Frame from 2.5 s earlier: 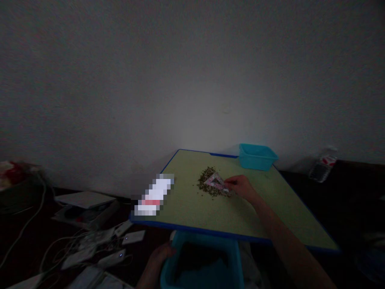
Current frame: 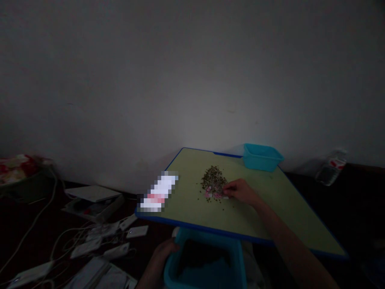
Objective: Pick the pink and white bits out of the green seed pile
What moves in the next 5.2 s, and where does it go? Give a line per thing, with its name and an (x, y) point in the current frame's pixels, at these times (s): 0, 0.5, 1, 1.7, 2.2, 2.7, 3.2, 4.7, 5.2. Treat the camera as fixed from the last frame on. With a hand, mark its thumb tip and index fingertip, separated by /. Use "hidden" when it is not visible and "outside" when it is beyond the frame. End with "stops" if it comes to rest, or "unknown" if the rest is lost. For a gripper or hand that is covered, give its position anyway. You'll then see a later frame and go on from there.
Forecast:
clear triangular ruler with pink pattern: (215, 191) (215, 191) (215, 192) (214, 193) (214, 194) (215, 194) (215, 195) (213, 187) (201, 191)
blue plastic tub with dark green seeds: (205, 259) (205, 259) (205, 259) (205, 259) (205, 259) (205, 259) (205, 259) (203, 259) (197, 259)
left hand: (181, 246)/(183, 245) (181, 245)/(184, 245) (180, 245)/(183, 243) (180, 245)/(183, 244) (180, 245)/(183, 244) (180, 245)/(184, 244) (180, 245)/(184, 243) (177, 244)/(181, 242) (173, 244)/(178, 241)
right hand: (226, 192)/(224, 194) (226, 192)/(224, 194) (226, 194)/(223, 194) (226, 194)/(222, 194) (225, 195)/(222, 194) (225, 195)/(223, 195) (225, 196)/(222, 196) (223, 190)/(220, 192) (212, 190)/(209, 190)

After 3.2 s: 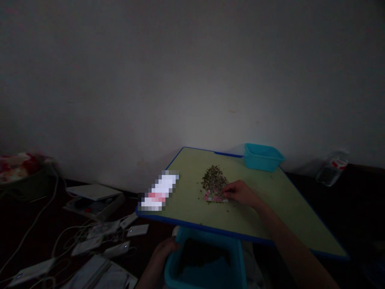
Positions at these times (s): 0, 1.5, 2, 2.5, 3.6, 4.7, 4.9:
clear triangular ruler with pink pattern: (215, 194) (214, 187) (201, 190) (203, 201) (246, 201) (214, 219) (214, 219)
right hand: (226, 195)/(223, 195) (224, 190)/(221, 191) (212, 189)/(209, 190) (213, 196)/(210, 197) (259, 205)/(255, 204) (227, 221)/(223, 220) (227, 221)/(224, 220)

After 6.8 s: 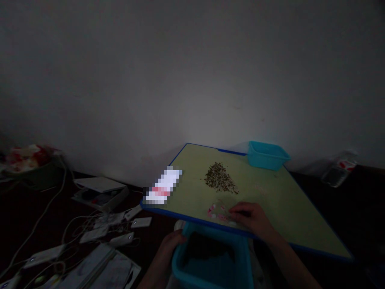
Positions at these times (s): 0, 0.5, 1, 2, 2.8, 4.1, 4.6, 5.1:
clear triangular ruler with pink pattern: (220, 212) (228, 168) (225, 163) (225, 178) (223, 181) (219, 187) (217, 190) (218, 190)
blue plastic tub with dark green seeds: (212, 257) (212, 253) (208, 249) (208, 251) stops
right hand: (234, 217)/(230, 215) (238, 171)/(236, 170) (231, 164)/(230, 163) (234, 178)/(230, 177) (232, 183)/(228, 182) (230, 188)/(227, 191) (229, 191)/(227, 193) (228, 192)/(226, 193)

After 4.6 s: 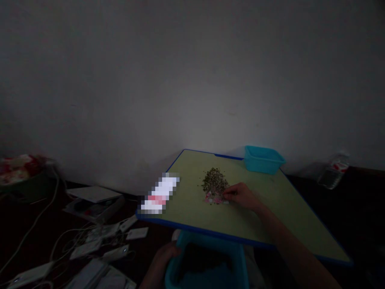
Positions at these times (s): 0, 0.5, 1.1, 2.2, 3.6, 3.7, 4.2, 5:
clear triangular ruler with pink pattern: (215, 196) (215, 196) (215, 196) (214, 199) (242, 209) (248, 220) (238, 206) (233, 208)
right hand: (226, 197)/(225, 199) (226, 197)/(224, 199) (225, 198)/(223, 199) (224, 201)/(222, 201) (257, 217)/(253, 215) (263, 228)/(259, 226) (251, 209)/(246, 208) (247, 209)/(242, 209)

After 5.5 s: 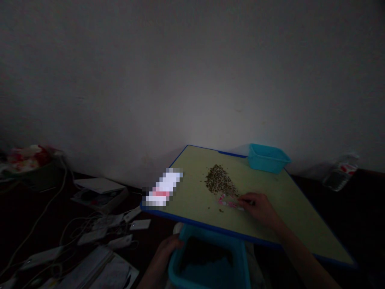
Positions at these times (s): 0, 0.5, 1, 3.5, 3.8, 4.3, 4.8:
clear triangular ruler with pink pattern: (229, 200) (224, 198) (215, 217) (228, 184) (226, 187) stops
blue plastic tub with dark green seeds: (209, 257) (208, 256) (209, 259) (210, 257) (213, 258) (217, 259) (218, 260)
left hand: (183, 243)/(187, 241) (182, 241)/(186, 239) (184, 241)/(184, 243) (190, 247)/(191, 244) (193, 250)/(194, 250) (191, 259)/(196, 254) (190, 258)/(194, 249)
right hand: (242, 202)/(238, 202) (236, 200)/(231, 199) (229, 219)/(224, 219) (238, 185)/(235, 186) (237, 188)/(234, 190) stops

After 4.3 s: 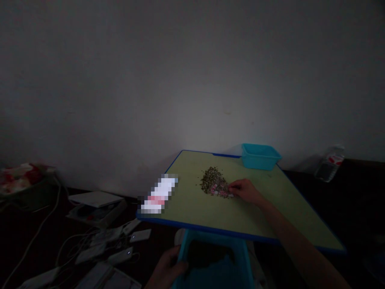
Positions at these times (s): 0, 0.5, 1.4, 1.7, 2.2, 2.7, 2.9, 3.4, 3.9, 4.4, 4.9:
clear triangular ruler with pink pattern: (221, 189) (222, 190) (221, 191) (221, 192) (221, 191) (221, 194) (221, 195) (221, 197) (221, 198) (221, 196) (245, 196)
left hand: (189, 263)/(195, 257) (188, 262)/(192, 253) (187, 261)/(191, 252) (188, 262)/(192, 253) (188, 259)/(191, 251) (189, 259)/(191, 251) (189, 259)/(192, 252) (188, 259)/(191, 251) (189, 261)/(194, 254) stops
right hand: (231, 190)/(228, 191) (233, 190)/(230, 192) (231, 193)/(230, 195) (232, 193)/(230, 195) (232, 193)/(231, 195) (231, 195)/(230, 196) (231, 195)/(230, 197) (231, 197)/(229, 197) (231, 197)/(229, 198) (232, 197)/(230, 198) (258, 200)/(255, 199)

